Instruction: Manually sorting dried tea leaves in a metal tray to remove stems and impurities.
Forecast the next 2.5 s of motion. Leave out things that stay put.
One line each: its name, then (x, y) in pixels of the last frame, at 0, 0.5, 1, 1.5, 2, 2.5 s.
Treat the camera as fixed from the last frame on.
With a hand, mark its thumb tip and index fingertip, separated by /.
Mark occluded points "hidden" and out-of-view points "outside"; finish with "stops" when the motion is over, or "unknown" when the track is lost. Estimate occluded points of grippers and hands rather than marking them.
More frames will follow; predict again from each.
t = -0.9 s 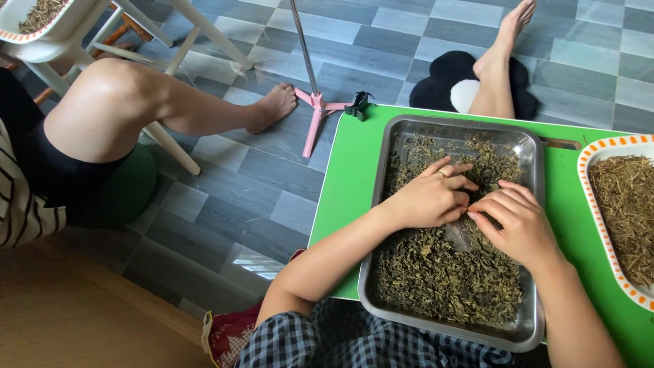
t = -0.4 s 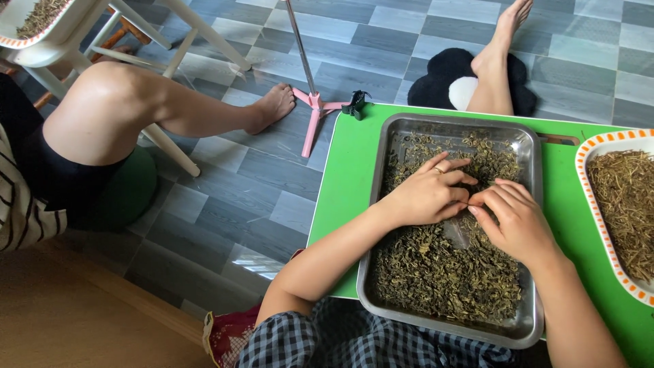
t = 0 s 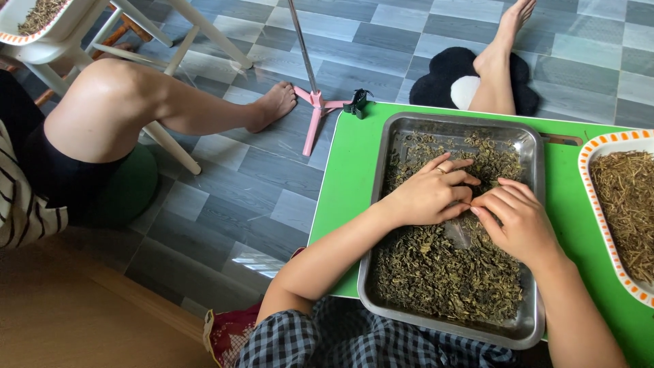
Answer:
left hand: (466, 210)/(468, 200) (464, 210)/(470, 201) (467, 208)/(469, 199) (466, 205)/(467, 200) (466, 208)/(465, 200) (468, 194)/(468, 188)
right hand: (473, 209)/(475, 206) (472, 210)/(474, 205) (474, 208)/(474, 205) (472, 206)/(473, 203) (471, 207)/(474, 207) (565, 180)/(565, 192)

